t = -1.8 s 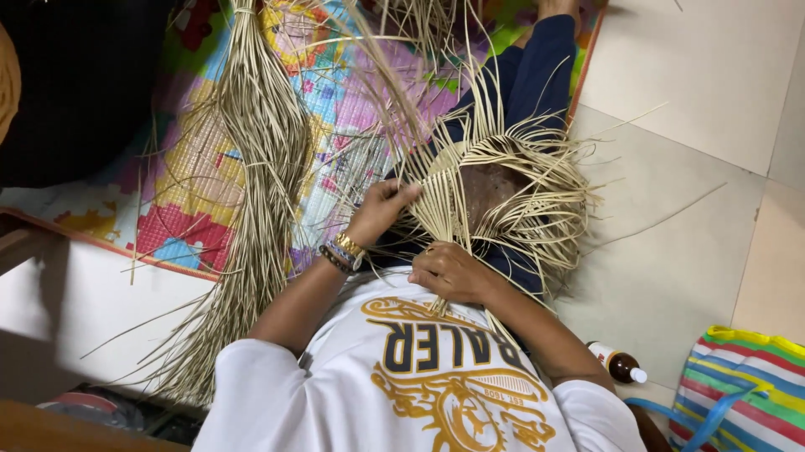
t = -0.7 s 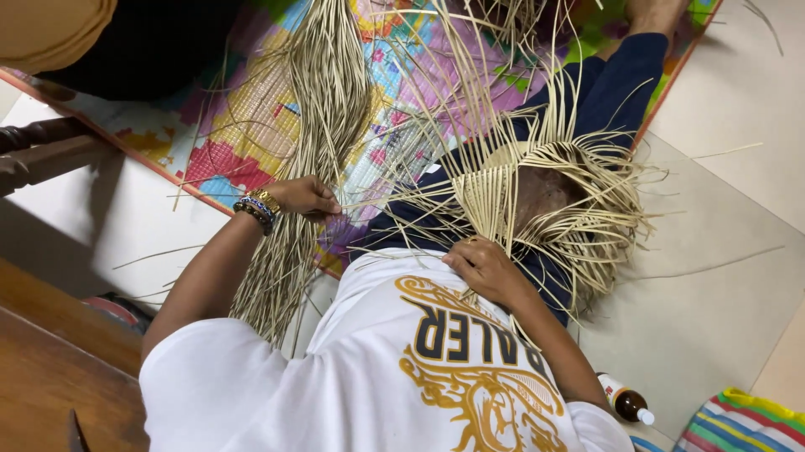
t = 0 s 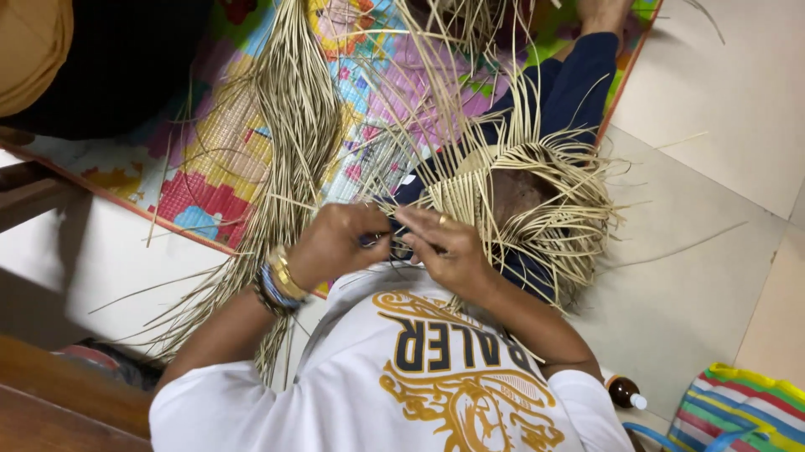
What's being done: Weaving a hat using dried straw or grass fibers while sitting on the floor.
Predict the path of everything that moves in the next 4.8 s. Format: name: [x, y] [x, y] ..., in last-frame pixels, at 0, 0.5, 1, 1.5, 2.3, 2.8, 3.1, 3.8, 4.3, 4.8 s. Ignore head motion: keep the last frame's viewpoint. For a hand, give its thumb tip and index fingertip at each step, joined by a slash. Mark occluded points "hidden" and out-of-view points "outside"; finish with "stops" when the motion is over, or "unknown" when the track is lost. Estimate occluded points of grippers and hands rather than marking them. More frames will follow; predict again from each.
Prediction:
partly woven straw hat on a form: [513, 201] [502, 201] [499, 199] [489, 198] [518, 201] [504, 201] [509, 197] stops
left hand: [390, 243]/[386, 242] [418, 241]/[410, 243] [423, 251]/[416, 256] [440, 228]/[459, 194] [420, 179]/[418, 177] [308, 168]/[311, 164] [258, 155]/[257, 148] [475, 271]/[473, 268] [359, 177]/[362, 179] [311, 171]/[314, 168]
right hand: [406, 242]/[398, 216] [431, 242]/[428, 235] [424, 241]/[425, 244] [465, 222]/[472, 213] [524, 248]/[526, 251] [606, 268]/[611, 267] [683, 286]/[688, 288] [492, 294]/[491, 295] [592, 302]/[590, 298] [709, 261]/[702, 266]

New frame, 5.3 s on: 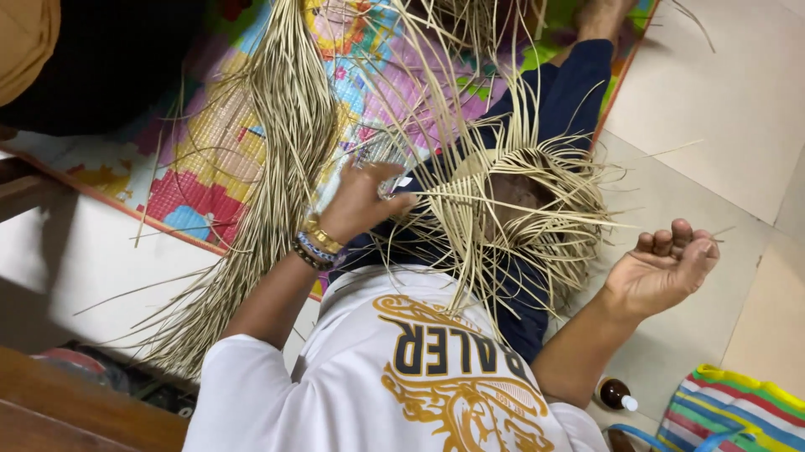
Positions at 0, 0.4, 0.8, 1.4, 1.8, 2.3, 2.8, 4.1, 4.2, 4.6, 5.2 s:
left hand: [411, 196]/[401, 171] [433, 198]/[428, 203] [433, 197]/[432, 202] [432, 194]/[429, 199] [434, 196]/[428, 203] [434, 197]/[432, 203] [432, 201]/[430, 204] [427, 198]/[427, 200] stops
right hand: [709, 243]/[702, 242] [695, 206]/[707, 196] [525, 192]/[545, 187] [477, 220]/[480, 191] [474, 212]/[469, 188] [496, 190]/[484, 186] [593, 147]/[584, 150] [521, 197]/[531, 157] [482, 198]/[478, 172] [458, 213]/[461, 177] [430, 185]/[433, 183]

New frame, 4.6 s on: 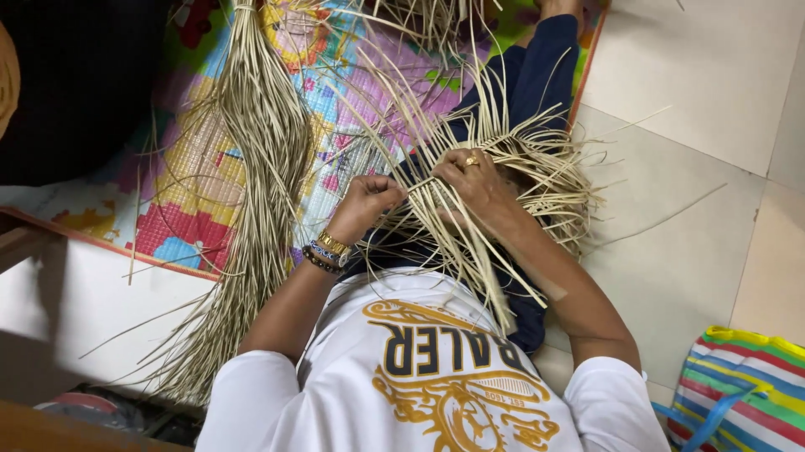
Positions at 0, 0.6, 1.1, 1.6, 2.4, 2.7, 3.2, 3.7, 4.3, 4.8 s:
left hand: [400, 195]/[401, 203] [399, 196]/[403, 196] [397, 190]/[404, 189] [400, 190]/[403, 193] [394, 191]/[403, 202] [406, 197]/[409, 208] [405, 190]/[408, 208] [411, 194]/[414, 198] [408, 193]/[411, 197] [417, 193]/[422, 193]
right hand: [438, 208]/[435, 172] [405, 185]/[407, 182] [418, 208]/[409, 201] [418, 212]/[406, 200] [417, 208]/[411, 204] [411, 189]/[412, 189] [421, 202]/[416, 197] [429, 199]/[420, 195] [423, 192]/[416, 187] [426, 187]/[423, 182]

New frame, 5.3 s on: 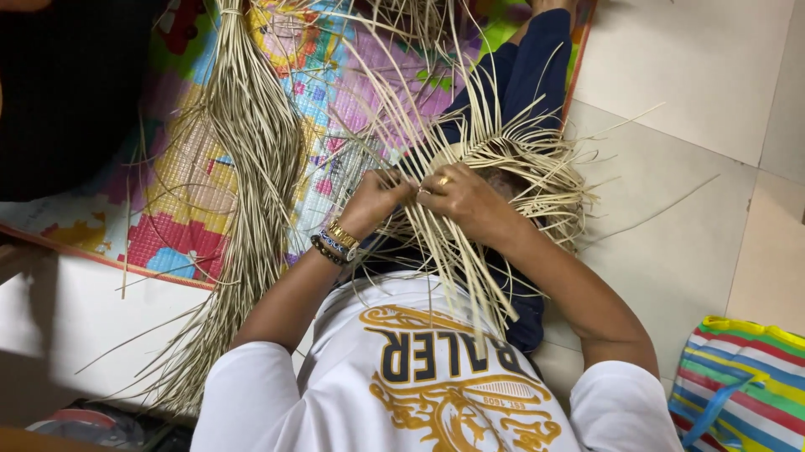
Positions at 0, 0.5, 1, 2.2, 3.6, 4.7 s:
left hand: [411, 183]/[414, 197] [415, 192]/[419, 201] [416, 180]/[411, 197] [418, 187]/[422, 188] [434, 186]/[421, 189] [429, 177]/[422, 175]
right hand: [425, 200]/[418, 196] [419, 190]/[420, 177] [434, 201]/[422, 189] [424, 178]/[419, 167] [438, 178]/[433, 175] [501, 254]/[509, 264]

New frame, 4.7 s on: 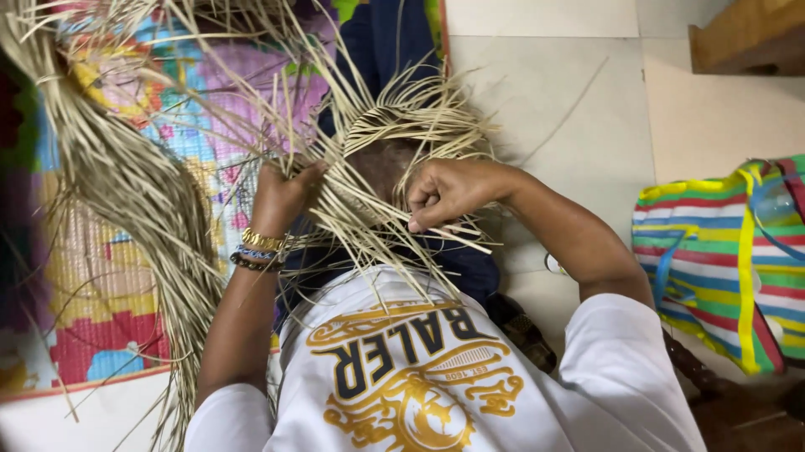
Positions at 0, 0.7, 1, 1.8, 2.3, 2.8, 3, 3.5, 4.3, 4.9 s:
left hand: [328, 174]/[322, 173] [326, 186]/[321, 196] [320, 191]/[325, 198] [318, 190]/[324, 198] [315, 177]/[312, 182] [327, 171]/[322, 176] [325, 172]/[324, 182] [318, 171]/[317, 193] [288, 230]/[295, 225] [247, 293]/[251, 291]
right hand: [416, 224]/[428, 231] [364, 144]/[357, 132] [355, 158]/[360, 151] [350, 144]/[359, 144] [358, 155]/[364, 155] [390, 222]/[385, 217] [431, 259]/[422, 257] [557, 188]/[479, 218] [342, 250]/[337, 247] [342, 251]/[333, 244]

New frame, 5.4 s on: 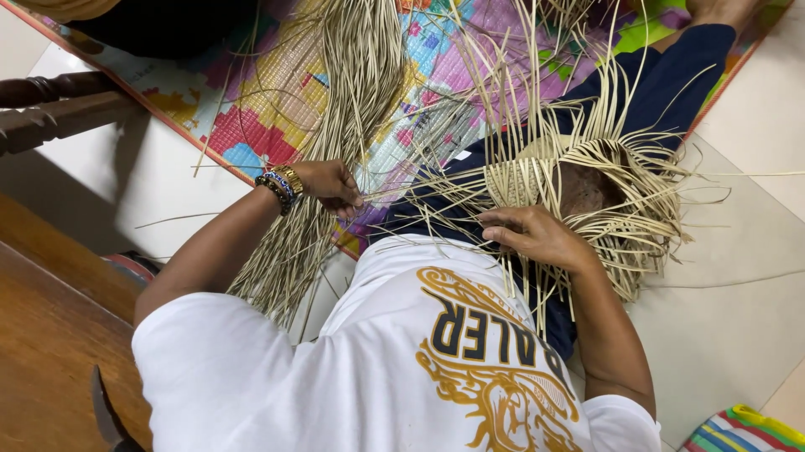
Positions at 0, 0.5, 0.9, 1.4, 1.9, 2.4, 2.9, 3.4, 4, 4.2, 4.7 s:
partly woven straw hat on a form: [574, 193] [573, 194] [578, 193] [584, 186] [604, 191] [601, 181] [601, 181] [601, 181] [601, 181] [601, 181] [598, 188]
left hand: [357, 203]/[358, 205] [362, 199]/[362, 207] [363, 201]/[362, 204] [421, 152]/[416, 138] [527, 159]/[514, 164] [428, 89]/[432, 103] [442, 131]/[442, 121] [458, 122]/[457, 123] unknown
right hand: [492, 233]/[484, 218] [482, 245]/[472, 227] [484, 247]/[473, 226] [488, 256]/[477, 236] [760, 301]/[764, 300] [649, 289]/[673, 298] [631, 282]/[665, 290] [637, 279]/[673, 291] [642, 282]/[662, 286] [716, 313]/[713, 308] [629, 234]/[643, 229]

